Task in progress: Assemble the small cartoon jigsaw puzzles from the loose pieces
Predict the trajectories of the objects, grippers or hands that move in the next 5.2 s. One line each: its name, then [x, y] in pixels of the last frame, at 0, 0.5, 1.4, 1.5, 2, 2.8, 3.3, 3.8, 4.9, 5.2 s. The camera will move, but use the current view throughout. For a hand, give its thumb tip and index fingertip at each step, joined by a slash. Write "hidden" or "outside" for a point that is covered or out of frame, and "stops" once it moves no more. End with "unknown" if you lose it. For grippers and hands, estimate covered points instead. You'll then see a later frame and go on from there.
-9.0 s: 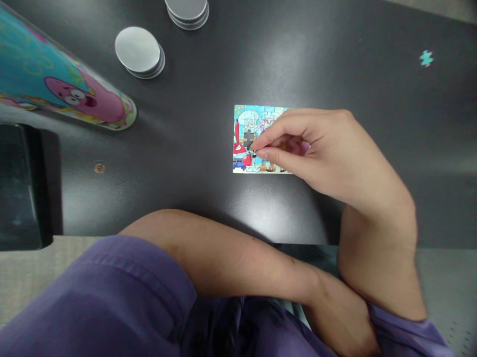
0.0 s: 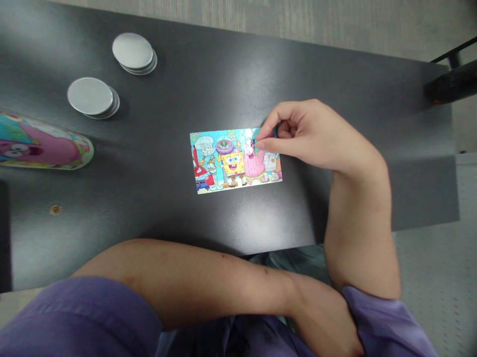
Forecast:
SpongeBob jigsaw puzzle: [236, 160] [236, 160] [250, 159] [279, 149] [355, 100] [371, 93] stops
blue cartoon puzzle tube: hidden hidden hidden hidden hidden hidden outside outside [213, 115] [192, 84]
right hand: [250, 148]/[263, 144] [252, 140]/[264, 132] [232, 205]/[232, 148] [264, 184]/[269, 132] [342, 122]/[343, 90] [320, 150]/[353, 105] [278, 176]/[303, 118] [281, 167]/[307, 116] [268, 162]/[279, 126] [261, 168]/[278, 126]

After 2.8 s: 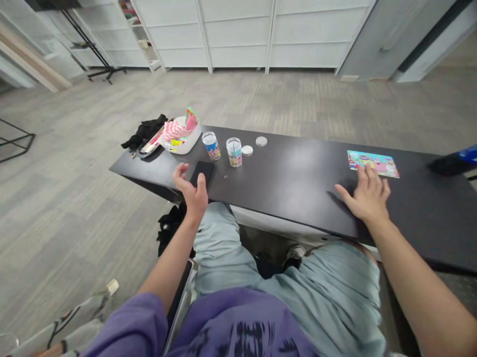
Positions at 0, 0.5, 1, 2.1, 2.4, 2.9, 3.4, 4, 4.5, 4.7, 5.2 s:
blue cartoon puzzle tube: [212, 147] [211, 144] [242, 154] [284, 160] [285, 150] [250, 160] [209, 141] [214, 143] stops
pile of loose puzzle pieces: hidden hidden hidden [295, 179] [293, 177] [293, 177] [288, 173] [282, 164] [294, 164] [297, 158] [294, 159]
left hand: [201, 175]/[185, 161] [217, 151]/[208, 141] [236, 164]/[238, 144] [285, 158]/[285, 162] [289, 149]/[290, 158] [256, 166]/[251, 144] [218, 147]/[206, 139] [236, 188]/[243, 170] [298, 174]/[292, 150] [299, 164]/[296, 146] [293, 161]/[297, 154]
right hand: [339, 184]/[360, 167] [311, 185]/[324, 165] [314, 184]/[329, 167] [307, 184]/[315, 171] [303, 187]/[314, 171] [299, 193]/[309, 170] [279, 184]/[286, 162] [282, 163]/[282, 151] [297, 170]/[300, 154] [301, 158]/[299, 144] [304, 173]/[309, 170]

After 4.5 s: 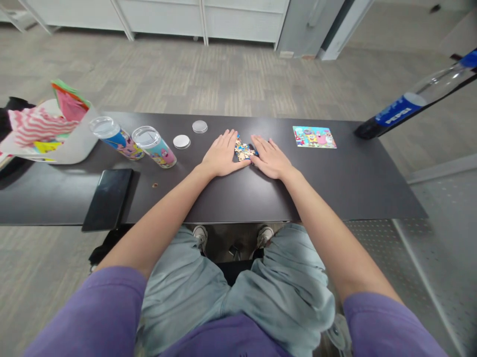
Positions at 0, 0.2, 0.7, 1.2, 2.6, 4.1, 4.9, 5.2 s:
pile of loose puzzle pieces: [243, 150] [246, 142] [243, 141] stops
white-edged multicolored puzzle piece: hidden [256, 160] [257, 161] [242, 179] stops
blue puzzle piece: hidden hidden hidden [264, 143] [264, 144] [240, 174] [239, 178] [239, 178]
left hand: [249, 161]/[238, 133] [249, 149]/[243, 128] [241, 147]/[246, 137] [243, 141]/[245, 141] [241, 140]/[243, 139] [243, 138]/[244, 139] [243, 147]/[248, 144] [243, 146]/[248, 144]
right hand: [247, 157]/[249, 137] [250, 141]/[246, 125] [255, 159]/[259, 154] [240, 175]/[244, 174] [262, 151]/[266, 144] [240, 176]/[246, 172] [261, 154]/[262, 149] [258, 154]/[259, 149]

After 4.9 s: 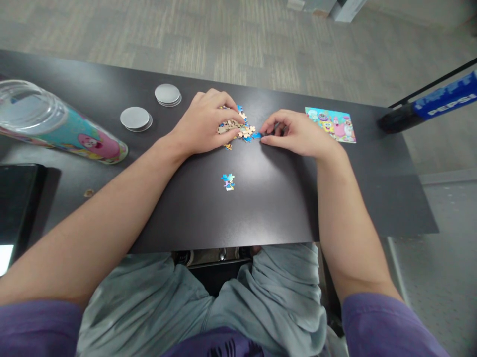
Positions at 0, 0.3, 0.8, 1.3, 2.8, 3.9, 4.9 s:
blue puzzle piece: [257, 136] [256, 136] [238, 165] [240, 177] stops
left hand: [236, 132]/[243, 128] [235, 131]/[242, 128] [239, 133]/[246, 134] [240, 129]/[246, 128] [230, 112]/[238, 110] [229, 119]/[234, 109] [232, 124]/[237, 114]
right hand: [259, 144]/[261, 137] [255, 144]/[258, 137] [241, 166]/[250, 160] [245, 147]/[251, 143] [233, 148]/[227, 145] [245, 140]/[252, 138] [236, 136]/[240, 130]

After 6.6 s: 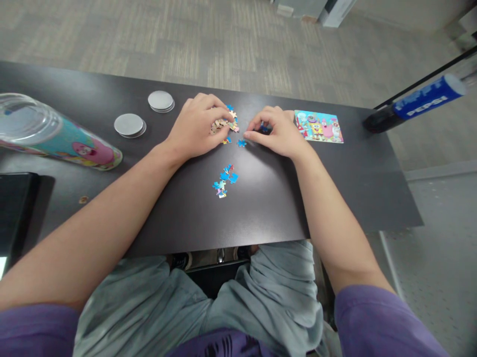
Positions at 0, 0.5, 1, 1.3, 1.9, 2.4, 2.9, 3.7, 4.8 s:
yellow and blue puzzle piece: [227, 141] [227, 141] [233, 147] [229, 172] stops
left hand: [227, 128]/[235, 126] [224, 137]/[235, 122] [228, 131]/[233, 111] [225, 130]/[233, 114] [228, 133]/[233, 129] [230, 130]/[231, 132] [229, 140]/[230, 125] [222, 139]/[221, 132] [214, 140]/[223, 137]
right hand: [239, 138]/[249, 134] [257, 142]/[263, 128] [234, 143]/[237, 142] [226, 160]/[237, 150] [234, 135]/[237, 132] [234, 136]/[237, 132] [234, 137]/[232, 133] [234, 143]/[233, 138] [242, 142]/[245, 141]

